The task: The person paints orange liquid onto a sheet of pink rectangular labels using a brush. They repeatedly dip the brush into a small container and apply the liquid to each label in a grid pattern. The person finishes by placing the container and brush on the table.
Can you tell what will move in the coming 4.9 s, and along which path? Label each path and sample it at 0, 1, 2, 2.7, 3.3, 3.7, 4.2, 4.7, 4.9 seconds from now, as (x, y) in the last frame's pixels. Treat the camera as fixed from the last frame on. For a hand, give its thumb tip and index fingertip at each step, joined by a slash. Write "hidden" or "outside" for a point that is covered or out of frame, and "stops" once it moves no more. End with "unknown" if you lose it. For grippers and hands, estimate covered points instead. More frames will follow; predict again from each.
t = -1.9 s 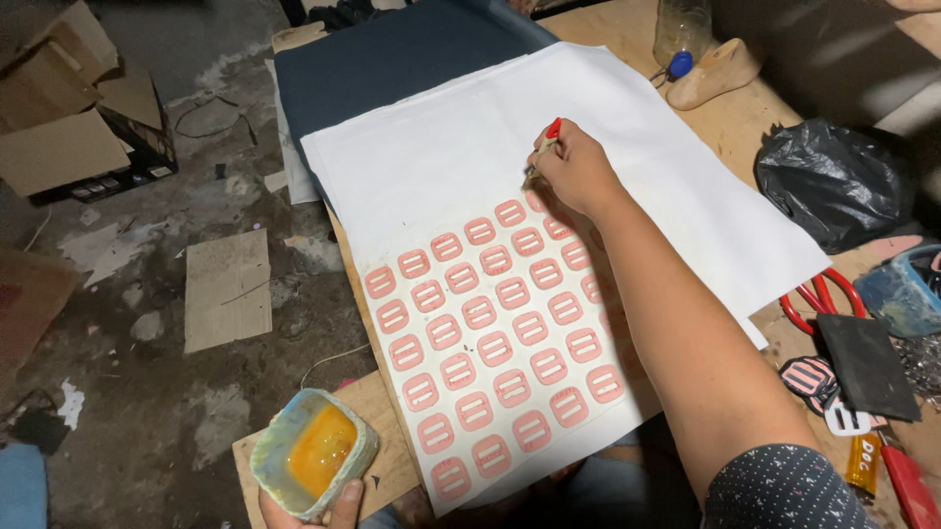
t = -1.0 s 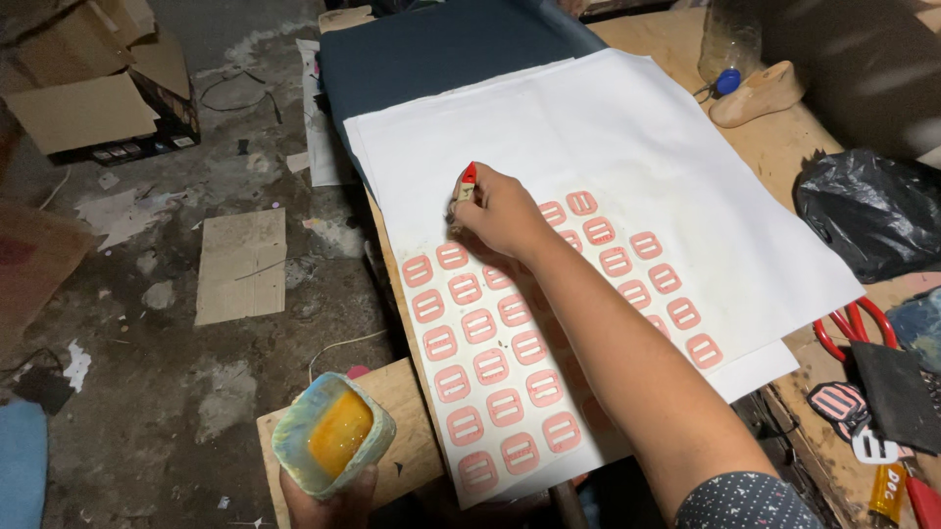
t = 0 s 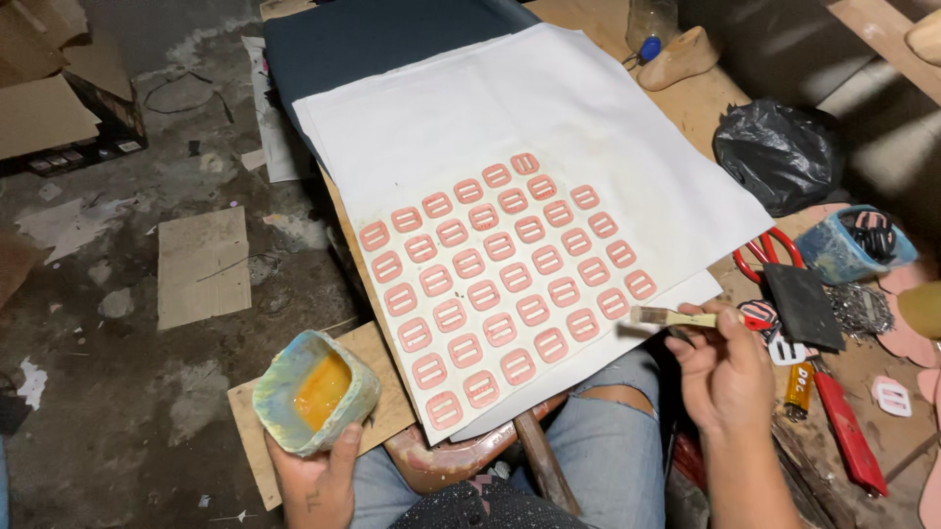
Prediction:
small square glue container: (315, 392) (349, 387) (487, 390) (888, 375) outside outside stops
red-tipped glue brush: (691, 319) (674, 352) (609, 414) (810, 414) outside outside outside outside outside
left hand: (352, 424)/(295, 384) (387, 427)/(327, 376) (493, 447)/(450, 343) (419, 410)/(396, 337) (377, 378)/(359, 329) (344, 362)/(327, 327) (339, 361)/(319, 334) (338, 367)/(323, 342) (343, 373)/(331, 348)
right hand: (730, 314)/(708, 307) (700, 355)/(684, 346) (555, 443)/(559, 351) (829, 387)/outside (904, 383)/outside outside outside outside outside

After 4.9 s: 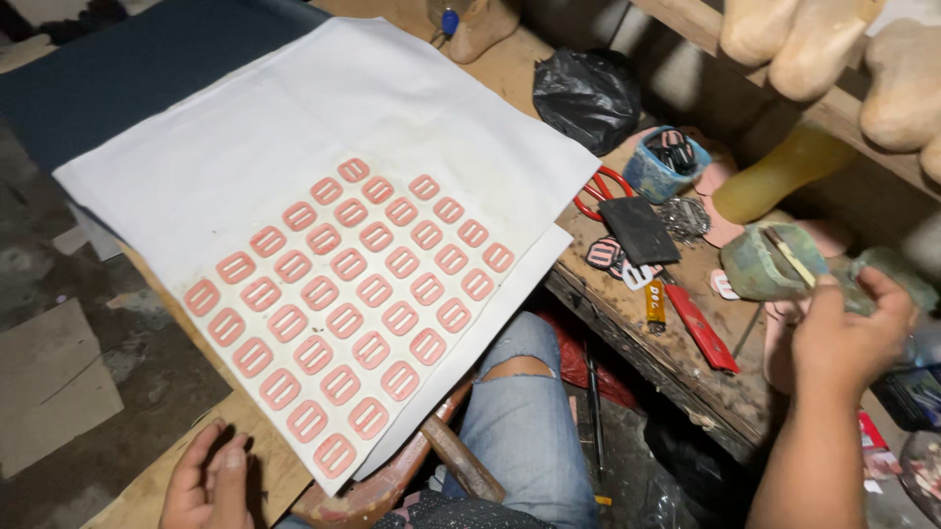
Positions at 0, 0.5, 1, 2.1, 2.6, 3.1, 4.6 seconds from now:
white sheet with pink labels: (341, 217) (347, 226) (355, 217) (326, 189) (260, 105) (281, 133) (281, 133)
narrow wooden plank: hidden hidden hidden hidden hidden (361, 424) (301, 363)
left hand: (237, 449)/(216, 426) (189, 310)/(167, 299) (187, 234)/(128, 217) (75, 110)/(55, 100) (50, 91)/outside (224, 462)/(177, 440) (335, 413)/(297, 375)
right hand: (822, 278)/(850, 270) (567, 212)/(564, 211) (558, 180)/(604, 150) (555, 132)/(563, 141) (489, 108)/(513, 69) (485, 434)/(492, 424) (395, 401)/(412, 369)

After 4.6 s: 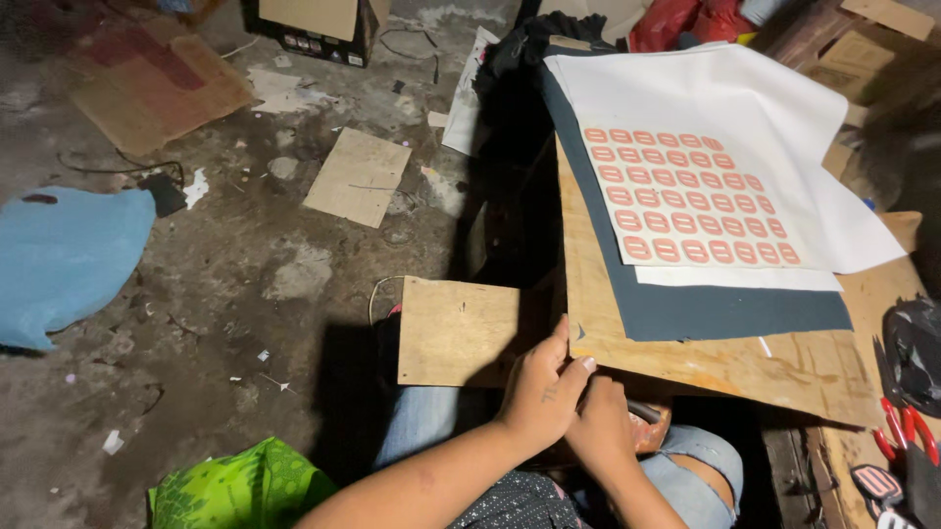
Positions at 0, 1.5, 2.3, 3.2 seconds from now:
wooden-handled hammer: hidden (588, 435) (668, 342) (671, 364)
narrow wooden plank: (560, 309) (499, 331) (498, 325) (522, 422)
left hand: (587, 360)/(579, 314) (526, 409)/(488, 322) (516, 406)/(474, 319) (500, 430)/(495, 406)
right hand: (559, 395)/(587, 388) (577, 467)/(605, 425) (657, 367)/(683, 345) (549, 440)/(550, 419)

